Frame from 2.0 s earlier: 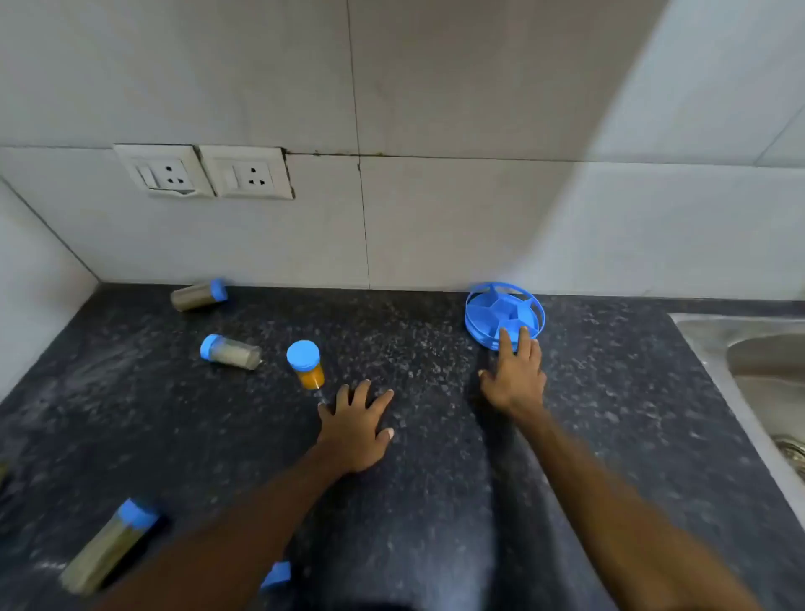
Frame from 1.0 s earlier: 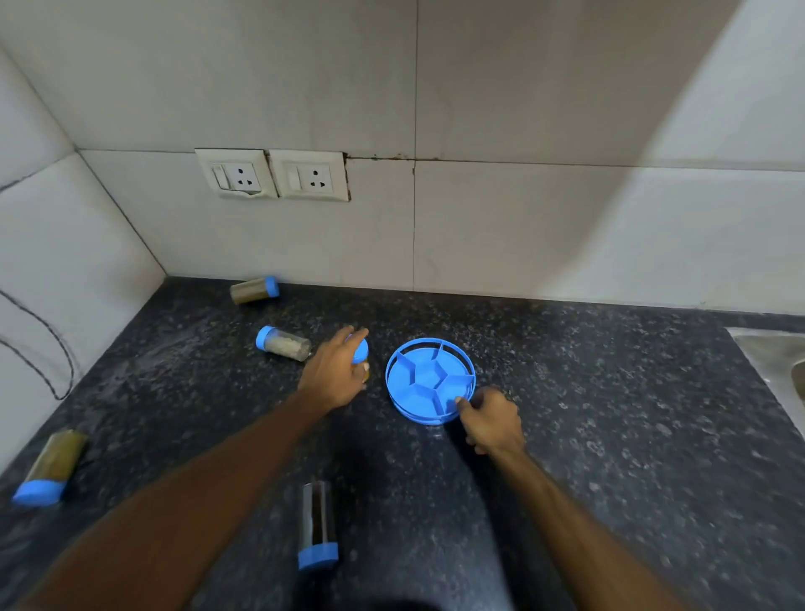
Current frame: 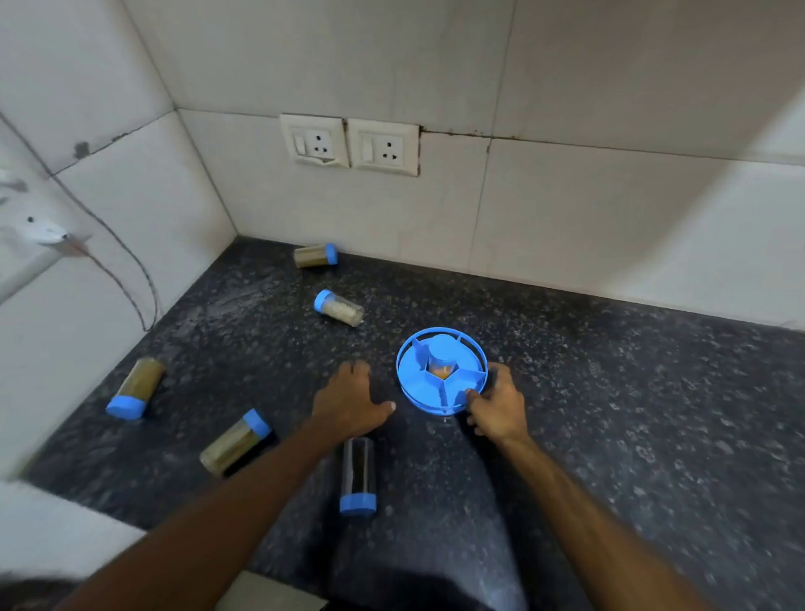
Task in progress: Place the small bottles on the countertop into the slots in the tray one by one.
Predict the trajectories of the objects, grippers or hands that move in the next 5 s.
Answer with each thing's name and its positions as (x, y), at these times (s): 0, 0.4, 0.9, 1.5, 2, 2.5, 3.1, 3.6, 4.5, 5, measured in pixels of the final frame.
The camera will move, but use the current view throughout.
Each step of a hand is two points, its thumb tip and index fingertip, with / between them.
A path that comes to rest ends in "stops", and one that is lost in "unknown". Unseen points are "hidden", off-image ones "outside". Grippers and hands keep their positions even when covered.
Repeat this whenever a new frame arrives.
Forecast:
blue circular slotted tray: (441, 372) (406, 369) (407, 376) (403, 375) (350, 380) (357, 382) (302, 397) (271, 379) (216, 381) (217, 377)
blue-capped bottle of dark spice: (358, 476) (344, 466) (334, 382) (375, 357) (283, 334) stops
blue-capped bottle of greenish spice: (235, 442) (235, 442) (235, 442) (235, 442) (245, 420) (325, 392) (166, 319) stops
blue-capped bottle of yellow-brown spice: (136, 388) (136, 388) (136, 388) (136, 388) (136, 388) (136, 388) (136, 388) (136, 388) (102, 376) (82, 361)
left hand: (397, 407)/(364, 368) (369, 458)/(335, 459) (346, 379)/(315, 360) (365, 384)/(345, 340) (273, 422)/(254, 404) (342, 400)/(319, 377) (257, 420)/(267, 398) (207, 408)/(218, 374) (137, 379)/(117, 377) (154, 364)/(142, 345)
right hand: (472, 395)/(479, 374) (435, 387)/(445, 363) (439, 390)/(445, 364) (433, 387)/(443, 360) (385, 387)/(390, 357) (385, 394)/(393, 365) (344, 391)/(347, 420) (296, 394)/(309, 381) (248, 387)/(268, 367) (249, 380)/(261, 354)

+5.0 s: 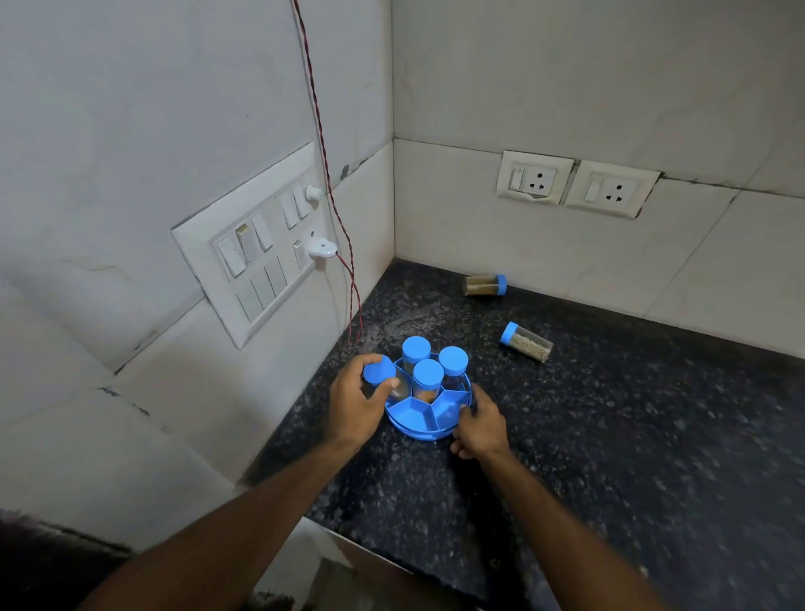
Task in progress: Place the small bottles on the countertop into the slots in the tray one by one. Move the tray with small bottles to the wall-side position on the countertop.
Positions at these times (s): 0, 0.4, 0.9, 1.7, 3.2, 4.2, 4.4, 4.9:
blue circular slotted tray: (428, 401) (427, 388) (431, 389) (431, 379) (437, 352) (456, 359) (510, 376) (769, 450)
blue-capped bottle of yellow-brown spice: (384, 377) (428, 352) stops
blue-capped bottle of pale spice: (527, 341) (527, 341) (508, 349) (466, 365) (495, 315) stops
blue-capped bottle of brown spice: (484, 285) (484, 285) (484, 285) (484, 285) (473, 354) (471, 363) stops
left hand: (393, 383)/(383, 362) (392, 405)/(383, 373) (402, 413)/(385, 386) (414, 401)/(388, 378) (420, 397)/(410, 371) (414, 381)/(426, 345) (458, 395)/(477, 362) (714, 459)/(744, 429)
right hand: (468, 408)/(469, 381) (471, 386)/(459, 376) (507, 372)/(500, 336) (454, 384)/(461, 362) (474, 364)/(484, 340) (501, 390)/(491, 358) (560, 411)/(548, 378) outside

